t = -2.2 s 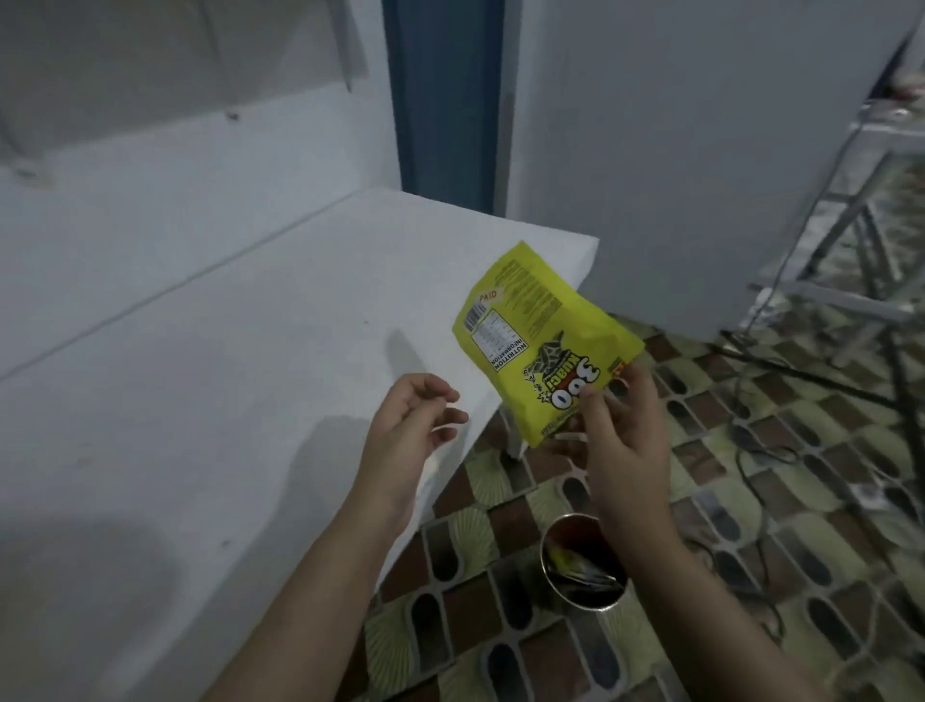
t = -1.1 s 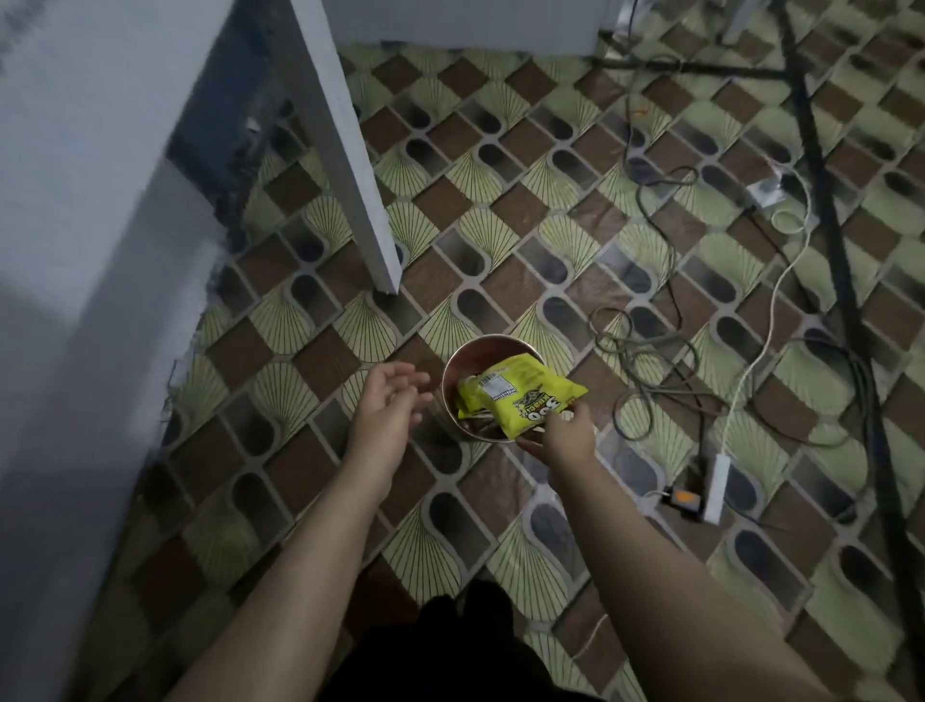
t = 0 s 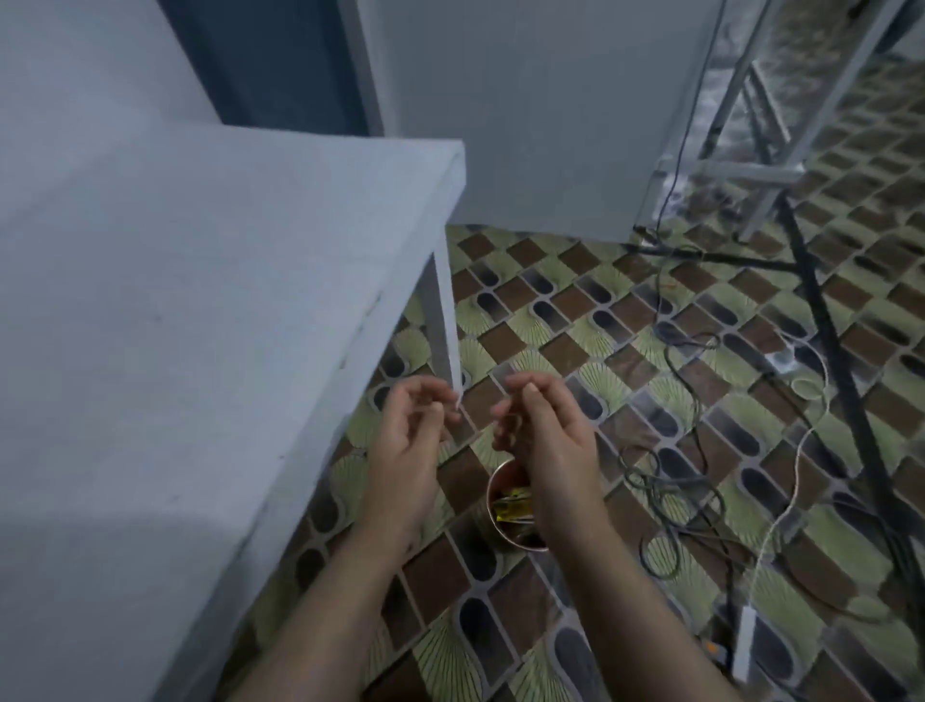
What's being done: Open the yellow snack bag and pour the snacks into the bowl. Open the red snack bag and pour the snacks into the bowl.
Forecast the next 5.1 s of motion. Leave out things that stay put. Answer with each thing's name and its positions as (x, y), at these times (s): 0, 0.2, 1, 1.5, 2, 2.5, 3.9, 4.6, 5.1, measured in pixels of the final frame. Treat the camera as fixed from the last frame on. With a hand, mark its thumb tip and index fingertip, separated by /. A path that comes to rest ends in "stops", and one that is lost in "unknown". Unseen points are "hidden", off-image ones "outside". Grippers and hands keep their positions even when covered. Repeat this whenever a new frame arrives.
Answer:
left hand: (439, 404)/(454, 395) (249, 363)/(264, 340) unknown
right hand: (529, 390)/(501, 390) (385, 328)/(340, 334) unknown

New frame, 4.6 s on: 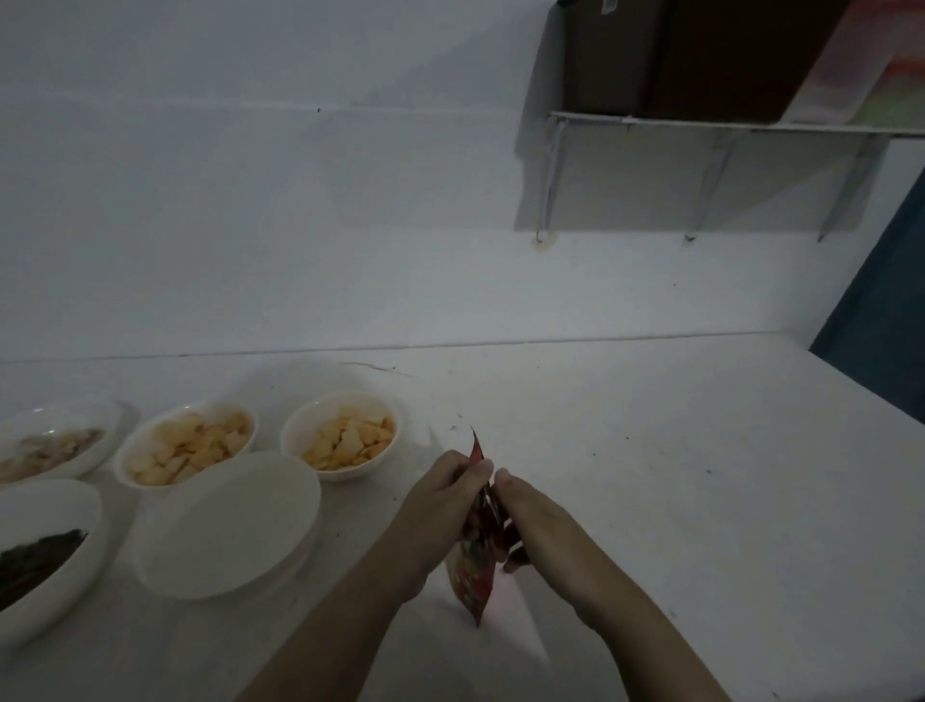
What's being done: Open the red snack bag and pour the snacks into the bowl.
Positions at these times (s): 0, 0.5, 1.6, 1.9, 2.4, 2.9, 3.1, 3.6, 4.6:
red Nips snack bag: (476, 538) (475, 537) (488, 533) (482, 534) (492, 543) (492, 508) (500, 461) (418, 441) (160, 419)
left hand: (490, 456)/(492, 481) (476, 466)/(490, 489) (477, 489)/(477, 519) (466, 478)/(456, 515) (487, 477)/(475, 488) (471, 510)/(464, 461) (429, 437)/(438, 431) (355, 430)/(385, 432) (83, 372)/(137, 392)
right hand: (500, 465)/(474, 494) (489, 470)/(467, 505) (509, 501)/(515, 531) (501, 485)/(514, 520) (493, 498)/(498, 536) (529, 475)/(536, 509) (547, 444)/(540, 473) (471, 433)/(466, 483) (156, 380)/(170, 356)

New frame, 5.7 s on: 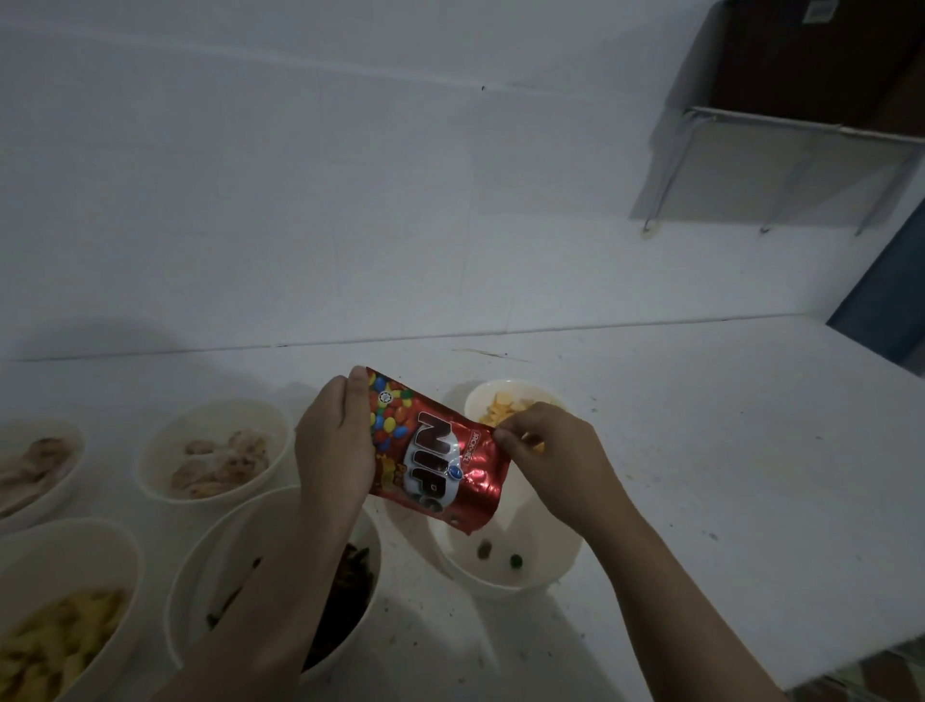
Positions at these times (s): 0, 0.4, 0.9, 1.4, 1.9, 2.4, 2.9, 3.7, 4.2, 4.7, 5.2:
red Nips snack bag: (432, 453) (431, 452) (437, 453) (444, 450) (465, 445) (492, 427) (506, 423) (526, 451) (533, 444) (546, 427) (504, 434)
left hand: (351, 368)/(367, 399) (356, 362)/(368, 395) (367, 360)/(374, 396) (374, 358)/(380, 396) (416, 367)/(416, 401) (459, 404)/(459, 387) (473, 392)/(473, 383) (501, 410)/(502, 397) (514, 426)/(506, 403) (508, 461)/(510, 428) (461, 379)/(472, 364)
right hand: (497, 430)/(493, 436) (494, 434)/(487, 438) (503, 440)/(493, 442) (511, 440)/(497, 440) (510, 430)/(487, 434) (557, 440)/(544, 409) (582, 435)/(564, 411) (565, 392)/(552, 385) (581, 400)/(572, 401) (608, 380)/(597, 380) (524, 442)/(519, 435)

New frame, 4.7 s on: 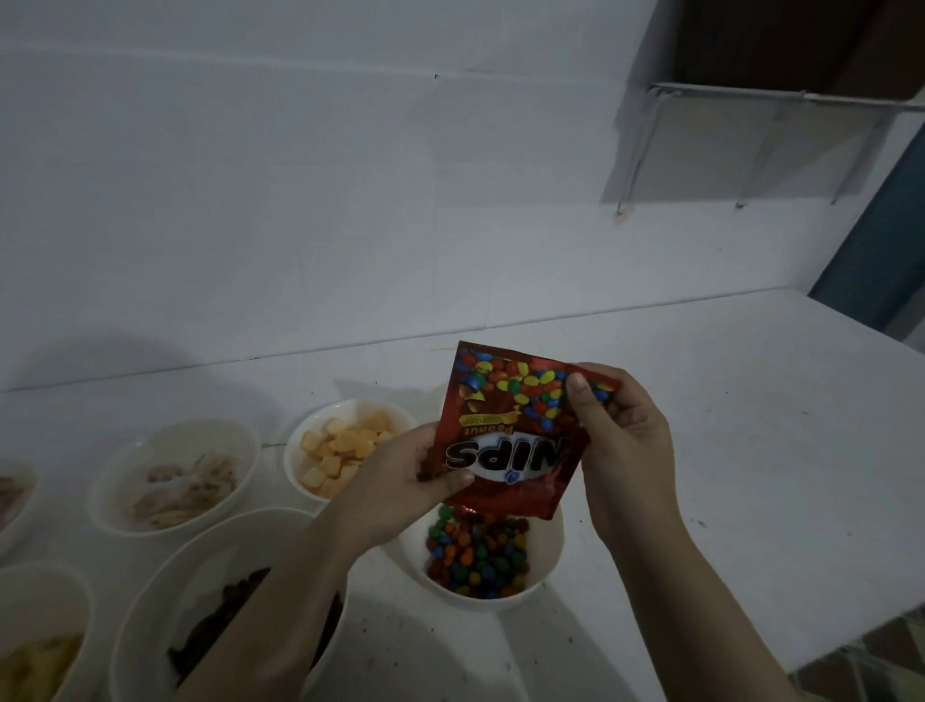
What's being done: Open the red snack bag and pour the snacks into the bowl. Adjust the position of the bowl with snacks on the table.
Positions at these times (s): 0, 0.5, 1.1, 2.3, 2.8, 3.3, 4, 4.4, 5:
red Nips snack bag: (513, 430) (471, 439) (556, 397) outside outside outside outside hidden hidden
left hand: (477, 468)/(479, 433) (420, 386)/(433, 368) (493, 380)/(498, 358) outside outside outside outside outside outside
right hand: (573, 376)/(562, 377) (491, 448)/(487, 439) (611, 450)/(596, 446) outside outside outside outside outside (485, 627)/(458, 685)

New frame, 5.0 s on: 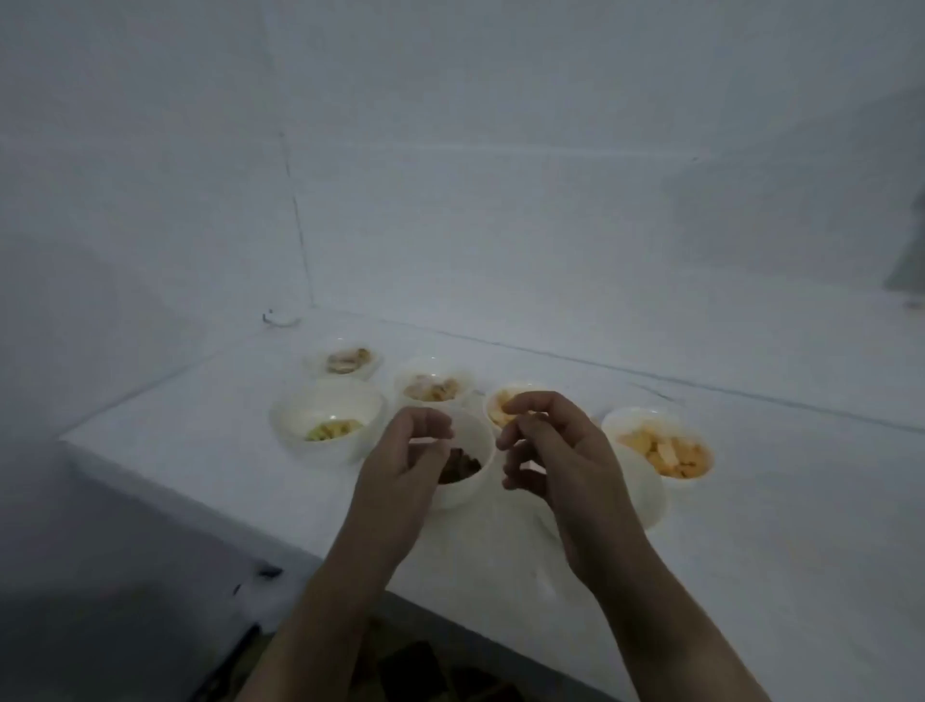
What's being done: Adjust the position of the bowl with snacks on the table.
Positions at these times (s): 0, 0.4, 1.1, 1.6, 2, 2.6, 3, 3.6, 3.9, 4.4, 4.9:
small white bowl of pale wrapped snacks: (344, 360) (344, 360) (340, 360) (382, 340) (391, 335) stops
small white bowl of pale wrapped snacks: (432, 384) (432, 384) (439, 381) (476, 358) stops
small white bowl of square orange crackers: (506, 407) (506, 407) (506, 407) (506, 407) (506, 407) (506, 407) (524, 403) (558, 395) (588, 392) (607, 387) (607, 390)
small white bowl of orange chips: (662, 447) (662, 447) (662, 447) (662, 447) (662, 447) (662, 447) (641, 442) (656, 439) (720, 434) (755, 423) (759, 425)
left hand: (442, 438)/(456, 426) (324, 350)/(335, 348) (346, 374)/(354, 367) (379, 354)/(396, 348) (398, 352)/(406, 339) (491, 382)/(501, 385) (523, 435)/(540, 436) (578, 428)/(580, 426) (594, 414)/(614, 416) (618, 413)/(631, 407) (551, 418)/(553, 411)
right hand: (524, 423)/(498, 421) (389, 353)/(372, 345) (399, 379)/(397, 378) (446, 363)/(446, 355) (457, 356)/(458, 351) (534, 375)/(528, 382) (653, 441)/(628, 434) (666, 458)/(658, 457) (712, 442)/(701, 445) (756, 439)/(748, 436) (616, 426)/(608, 428)

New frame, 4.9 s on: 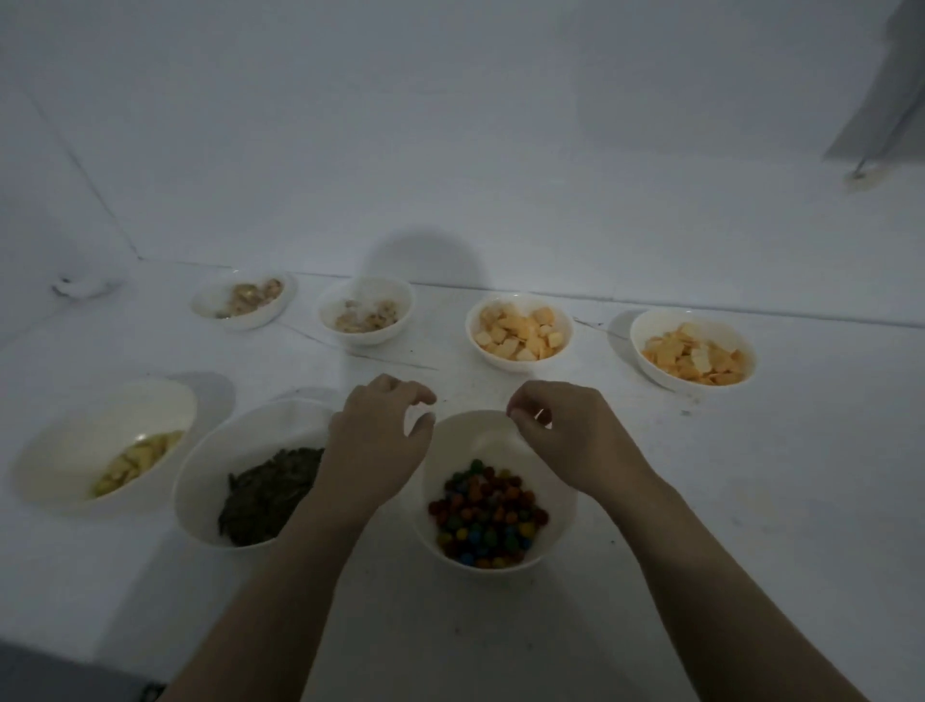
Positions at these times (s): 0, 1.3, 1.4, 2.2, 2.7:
large white bowl of yellow stick snacks: (108, 446) (108, 446) (108, 446) (146, 415) (196, 364)
large white bowl of dark brown snacks: (263, 475) (416, 422) (414, 421) (405, 419) (365, 390)
large white bowl for colorful candies: (488, 495) (614, 464) (613, 461) (585, 465) (585, 465)
left hand: (428, 411)/(434, 396) (441, 460)/(464, 446) (438, 468)/(459, 449) (201, 441)/(207, 407) (218, 397)/(241, 379)
right hand: (514, 409)/(505, 412) (574, 507)/(558, 497) (562, 483)/(546, 476) (326, 444)/(349, 401) (330, 416)/(331, 405)

